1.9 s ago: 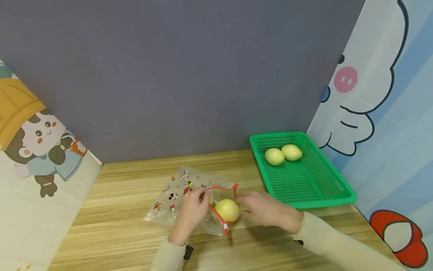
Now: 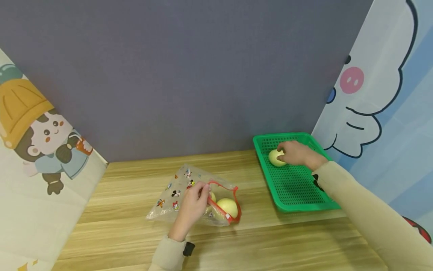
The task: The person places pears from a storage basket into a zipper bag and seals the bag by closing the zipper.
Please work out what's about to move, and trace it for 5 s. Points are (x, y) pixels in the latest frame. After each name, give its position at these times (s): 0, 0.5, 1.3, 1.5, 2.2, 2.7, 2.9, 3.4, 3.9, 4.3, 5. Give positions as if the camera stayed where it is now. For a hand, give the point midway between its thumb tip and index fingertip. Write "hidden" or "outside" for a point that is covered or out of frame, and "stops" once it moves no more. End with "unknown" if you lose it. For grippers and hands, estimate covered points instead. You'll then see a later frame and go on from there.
right hand: (280, 155) (279, 150) (275, 153) (274, 155) (275, 157) (275, 158) (272, 161) (273, 159) (273, 157) (275, 157) (277, 155)

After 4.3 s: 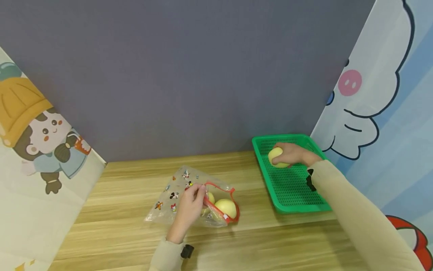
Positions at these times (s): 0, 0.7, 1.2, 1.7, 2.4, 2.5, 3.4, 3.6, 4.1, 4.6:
yellow pear: (278, 157) (279, 155) (275, 161) (265, 172) (247, 196) (245, 199) (235, 203) (232, 204) (224, 200) (221, 197)
right hand: (275, 158) (277, 156) (273, 160) (262, 172) (245, 198) (243, 200) (232, 207) (229, 206) (224, 201) (221, 198)

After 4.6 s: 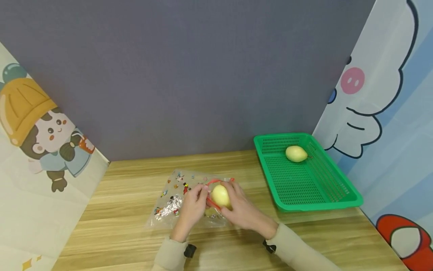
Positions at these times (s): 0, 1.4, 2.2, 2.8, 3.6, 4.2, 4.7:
right hand: (222, 197) (227, 203) (225, 206) (237, 196) (253, 172) (268, 159) (278, 147)

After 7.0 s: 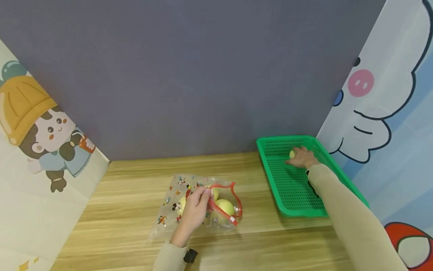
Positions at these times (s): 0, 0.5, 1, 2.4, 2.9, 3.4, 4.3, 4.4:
yellow pear: (297, 157) (295, 166) (297, 166) (284, 150) (279, 164) (267, 178) (238, 197) (236, 199)
right hand: (293, 155) (292, 163) (293, 161) (282, 148) (277, 157) (266, 171) (237, 195) (235, 198)

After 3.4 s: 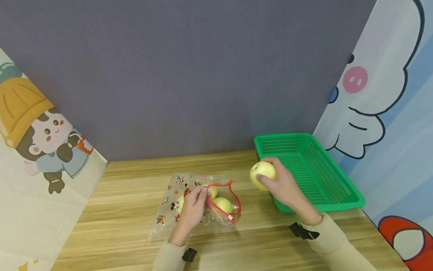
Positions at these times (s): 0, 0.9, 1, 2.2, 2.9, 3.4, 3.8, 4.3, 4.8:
yellow pear: (262, 175) (235, 194) (233, 197) (224, 202) (222, 206) (221, 210) stops
right hand: (262, 168) (235, 193) (232, 195) (221, 203) (228, 208) (236, 201) (237, 191) stops

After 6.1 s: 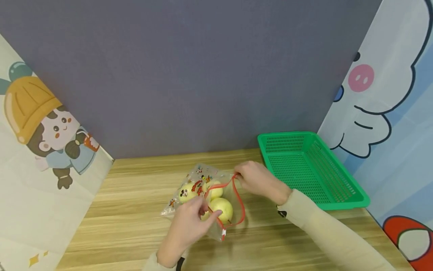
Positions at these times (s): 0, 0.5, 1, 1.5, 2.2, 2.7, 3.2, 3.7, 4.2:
clear zipper bag with red zip: (203, 198) (204, 197) (208, 193) (212, 187) (214, 179) (216, 178) (223, 185) stops
yellow pear: (188, 193) (188, 193) (190, 188) (191, 185) hidden hidden (219, 207) stops
yellow pear: (214, 189) (214, 189) (214, 187) (219, 181) (225, 177) (236, 186) (247, 203) stops
yellow pear: (204, 218) (204, 218) (200, 203) (199, 202) (198, 195) (199, 191) (204, 201) stops
yellow pear: (221, 210) (221, 210) (218, 200) (216, 193) (219, 186) (222, 186) (231, 197) stops
left hand: (216, 217) (223, 237) (206, 219) (195, 203) (184, 182) (179, 168) (184, 165) (181, 163) (182, 162)
right hand: (237, 178) (239, 179) (243, 178) (246, 173) (253, 161) (262, 158) (267, 156) (261, 152) (229, 149)

